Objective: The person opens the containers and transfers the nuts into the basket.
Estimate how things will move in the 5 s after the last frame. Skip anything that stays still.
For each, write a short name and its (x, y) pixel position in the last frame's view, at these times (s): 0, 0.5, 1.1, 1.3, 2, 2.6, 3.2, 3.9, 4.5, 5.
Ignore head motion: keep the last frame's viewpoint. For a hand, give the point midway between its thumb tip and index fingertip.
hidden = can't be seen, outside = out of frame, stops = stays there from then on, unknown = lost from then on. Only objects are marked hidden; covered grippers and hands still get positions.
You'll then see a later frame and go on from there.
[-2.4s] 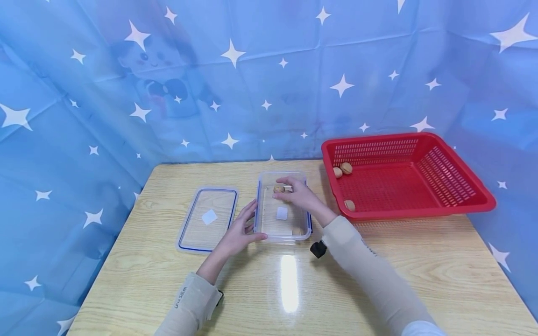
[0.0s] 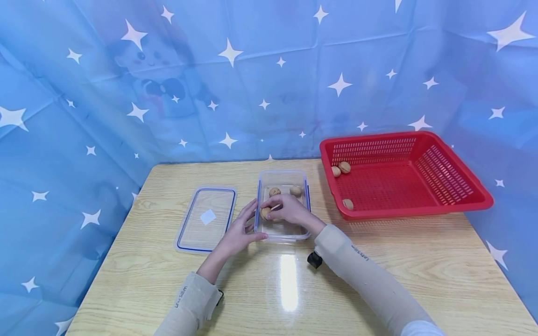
walnut: (266, 213) (266, 209) (267, 199) (267, 195) (272, 174) (285, 156) (314, 136) (334, 135) (347, 141) (354, 150)
right hand: (270, 212) (269, 208) (270, 198) (271, 193) (277, 172) (291, 154) (320, 133) (339, 132) (354, 138) (362, 147)

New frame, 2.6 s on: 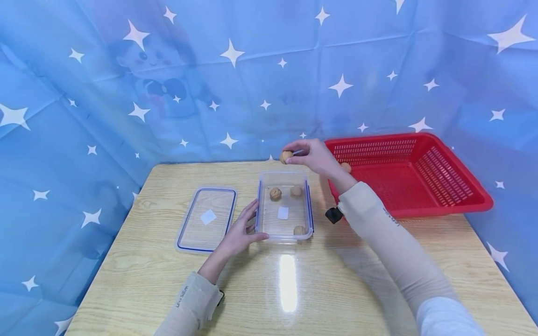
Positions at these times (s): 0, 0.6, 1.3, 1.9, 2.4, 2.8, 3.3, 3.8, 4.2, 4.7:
walnut: (287, 157) (316, 136) (335, 136) (347, 142) (355, 151) (355, 160) (355, 165) stops
right hand: (292, 154) (321, 134) (340, 133) (355, 139) (363, 148) (362, 159) (365, 164) (366, 152) (362, 145) (351, 138)

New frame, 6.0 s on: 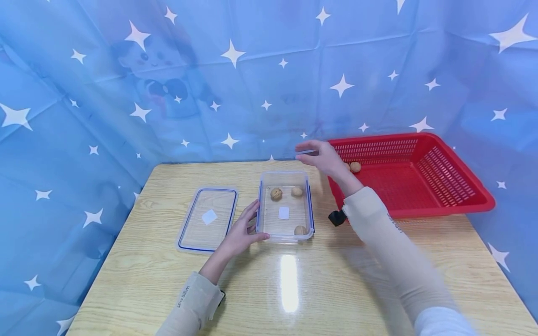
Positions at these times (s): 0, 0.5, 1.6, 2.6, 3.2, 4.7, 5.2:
walnut: (276, 194) (276, 194) (276, 194) (270, 197) (270, 197) (269, 187) (272, 178)
right hand: (304, 152) (282, 162) (277, 189) (276, 197) (276, 196) (275, 187) (278, 177)

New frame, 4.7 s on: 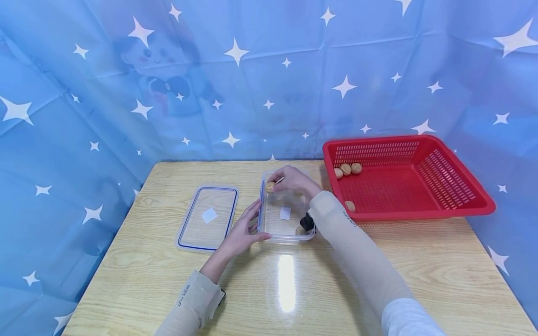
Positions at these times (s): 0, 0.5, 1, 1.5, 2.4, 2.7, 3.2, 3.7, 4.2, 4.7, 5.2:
walnut: (271, 187) (273, 177) (282, 166) (298, 156) (331, 147) (338, 151) (340, 170) (341, 180) (342, 185) stops
right hand: (276, 187) (279, 177) (289, 166) (303, 155) (338, 144) (345, 149) (346, 170) (349, 180) (350, 178) (352, 158) (341, 144)

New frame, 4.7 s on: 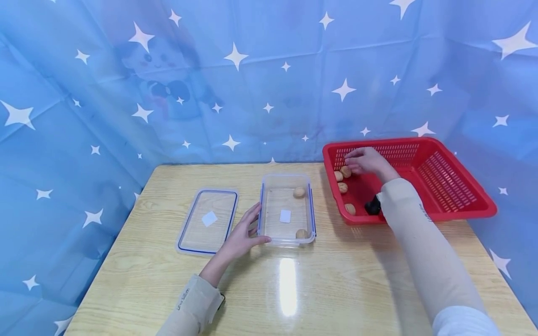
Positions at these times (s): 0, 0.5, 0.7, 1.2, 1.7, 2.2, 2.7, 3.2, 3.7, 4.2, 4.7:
walnut: (299, 192) (299, 192) (299, 192) (299, 192) (299, 192) (299, 192) (299, 192) (294, 193) (288, 195) (279, 199) (271, 203)
right hand: (352, 160) (340, 146) (334, 143) (316, 145) (304, 155) (296, 168) (281, 180) (278, 188) (283, 179) (284, 190) (277, 200)

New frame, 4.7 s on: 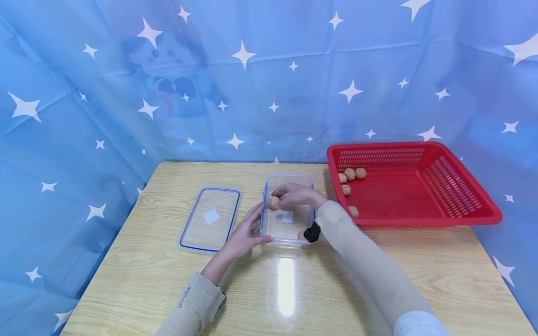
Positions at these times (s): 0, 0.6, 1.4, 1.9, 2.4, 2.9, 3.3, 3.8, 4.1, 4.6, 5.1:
walnut: (274, 203) (274, 227) (276, 235) (277, 234) (276, 222) (283, 205) (290, 194) (309, 178) (323, 172) (339, 168) (350, 174)
right hand: (280, 200) (279, 218) (283, 233) (284, 234) (283, 220) (289, 204) (297, 192) (316, 176) (331, 170) (348, 166) (359, 173)

